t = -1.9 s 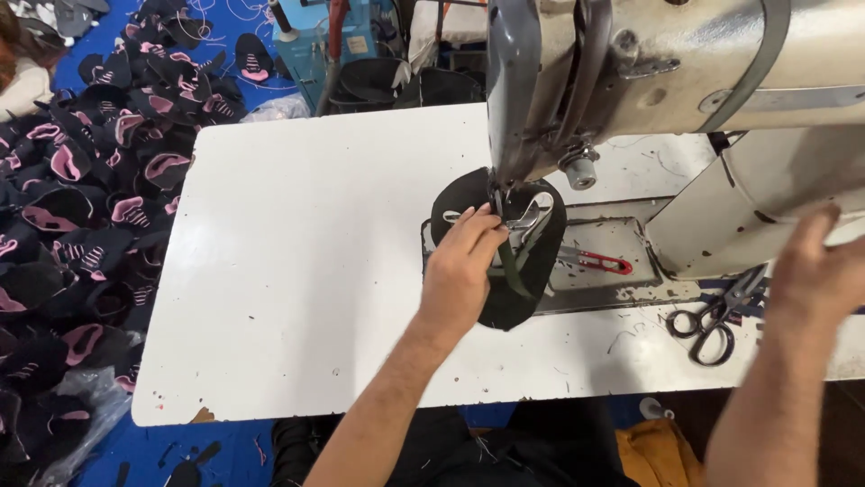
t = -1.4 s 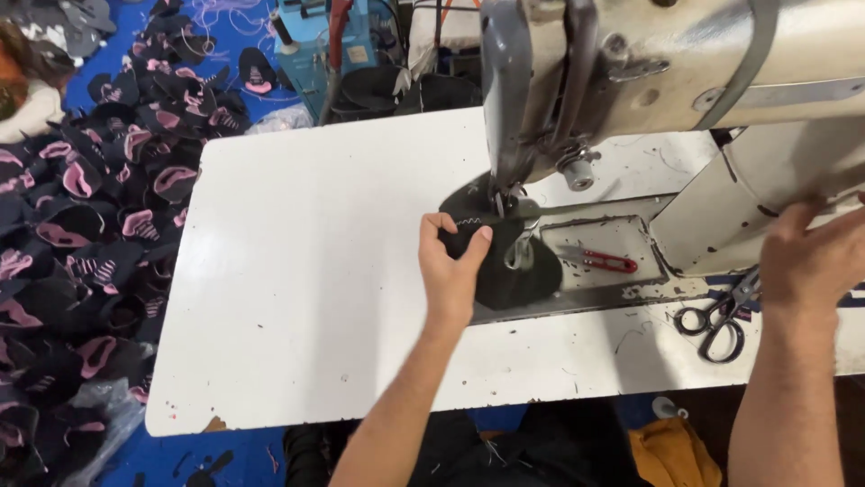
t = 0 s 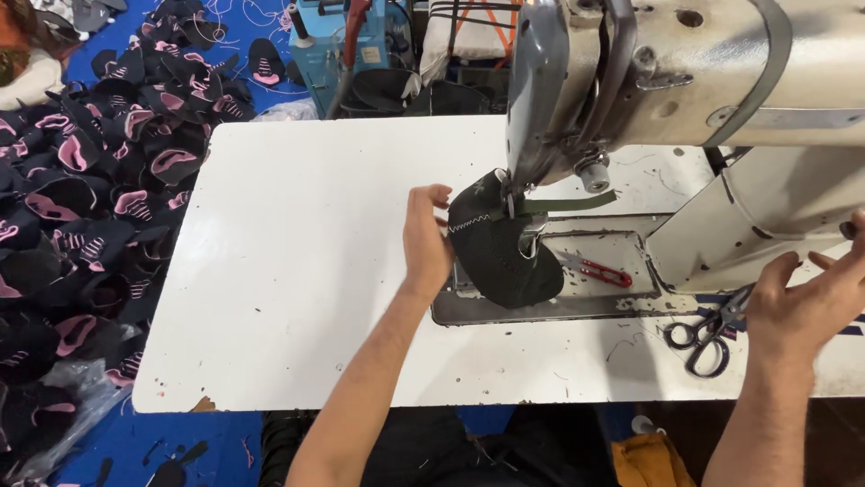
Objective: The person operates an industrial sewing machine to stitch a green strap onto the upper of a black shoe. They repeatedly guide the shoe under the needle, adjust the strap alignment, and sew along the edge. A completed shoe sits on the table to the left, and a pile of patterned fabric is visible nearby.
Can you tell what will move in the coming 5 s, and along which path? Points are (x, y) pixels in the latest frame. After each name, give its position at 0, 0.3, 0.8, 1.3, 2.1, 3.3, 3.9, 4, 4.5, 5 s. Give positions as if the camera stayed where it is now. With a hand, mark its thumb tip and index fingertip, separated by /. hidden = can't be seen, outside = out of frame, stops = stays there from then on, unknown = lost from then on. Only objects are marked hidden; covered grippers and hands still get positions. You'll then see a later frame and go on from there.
black shoe upper with green strap: (500, 243) (506, 247) (515, 235) (516, 212) (480, 202) (496, 210) (488, 215) stops
left hand: (453, 224)/(445, 192) (450, 231)/(453, 226) (491, 271)/(498, 250) (489, 238)/(491, 230) (501, 253)/(498, 218) (496, 229)/(500, 198) (496, 223)/(490, 221) (495, 223)/(489, 221) (480, 220)/(463, 199) (476, 210)/(459, 197)
right hand: (792, 256)/(854, 218) (798, 242)/outside (537, 280)/(537, 240) (539, 243)/(530, 213) (762, 212)/(801, 171) (514, 276)/(512, 277) (536, 250)/(537, 237) (534, 232)/(544, 209) (518, 228)/(528, 198) (556, 212)/(561, 188)

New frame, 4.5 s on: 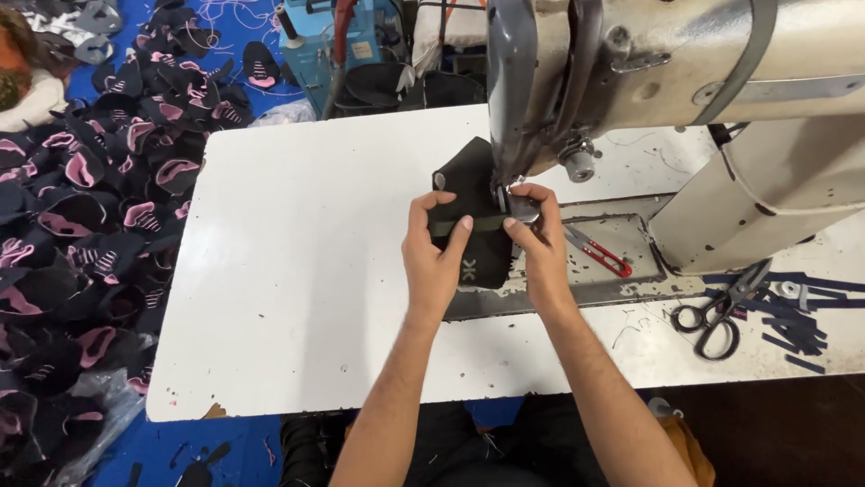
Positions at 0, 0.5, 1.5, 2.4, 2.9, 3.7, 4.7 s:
black shoe upper with green strap: (474, 216) (471, 216) (467, 213) (475, 213) (468, 217) (469, 214) (506, 265)
left hand: (467, 220)/(449, 200) (464, 210)/(445, 197) (457, 212)/(440, 203) (460, 217)/(447, 203) (451, 230)/(428, 207) (430, 202)/(402, 175) (492, 261)/(498, 228)
right hand: (508, 225)/(517, 193) (547, 206)/(551, 181) (804, 231)/(839, 212) (806, 226)/outside (809, 239)/(858, 215) (652, 278)/(660, 253) (522, 232)/(537, 212)

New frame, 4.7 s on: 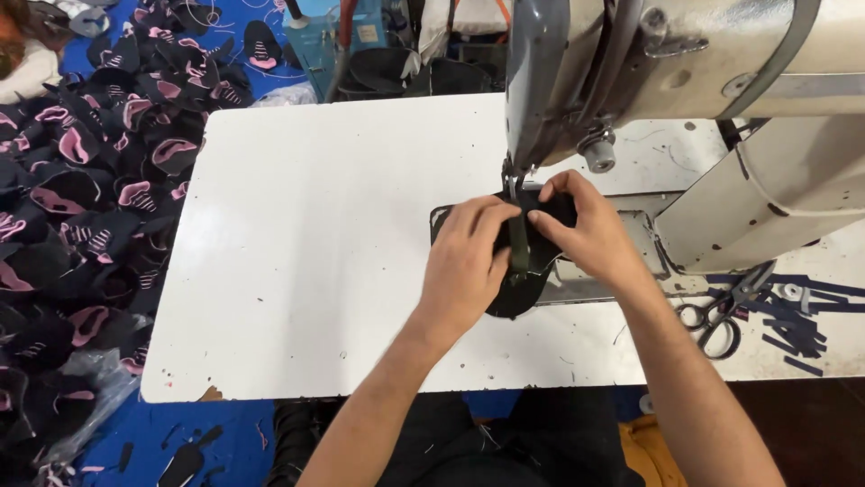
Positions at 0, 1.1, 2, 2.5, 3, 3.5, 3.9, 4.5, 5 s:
black shoe upper with green strap: (516, 252) (512, 240) (512, 235) (512, 237) (510, 239) (498, 239) (508, 231) stops
left hand: (503, 247)/(511, 214) (502, 243)/(512, 234) (500, 217)/(509, 204) (499, 219)/(506, 206) (495, 224)/(502, 210) (469, 161)/(463, 153) (495, 220)/(495, 210) (490, 193)/(482, 184) (491, 196)/(485, 186)
right hand: (531, 220)/(547, 201) (535, 196)/(543, 188) (552, 171)/(554, 162) (823, 238)/(846, 218) (823, 248)/(856, 225) (653, 254)/(658, 226) (532, 186)/(527, 174) (524, 182)/(522, 192) (529, 181)/(519, 174)

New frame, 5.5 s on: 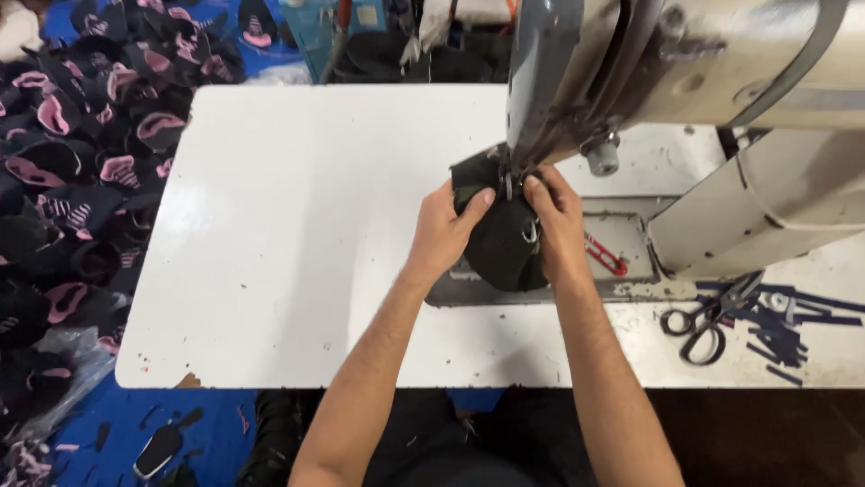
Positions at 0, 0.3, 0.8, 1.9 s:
black shoe upper with green strap: (499, 222) (493, 226) (509, 224) (521, 195)
left hand: (489, 195)/(484, 184) (443, 190)/(442, 165) (489, 246)/(493, 244) (499, 220)/(502, 227)
right hand: (528, 181)/(520, 179) (526, 187)/(518, 181) (540, 259)/(551, 223) (556, 235)/(525, 224)

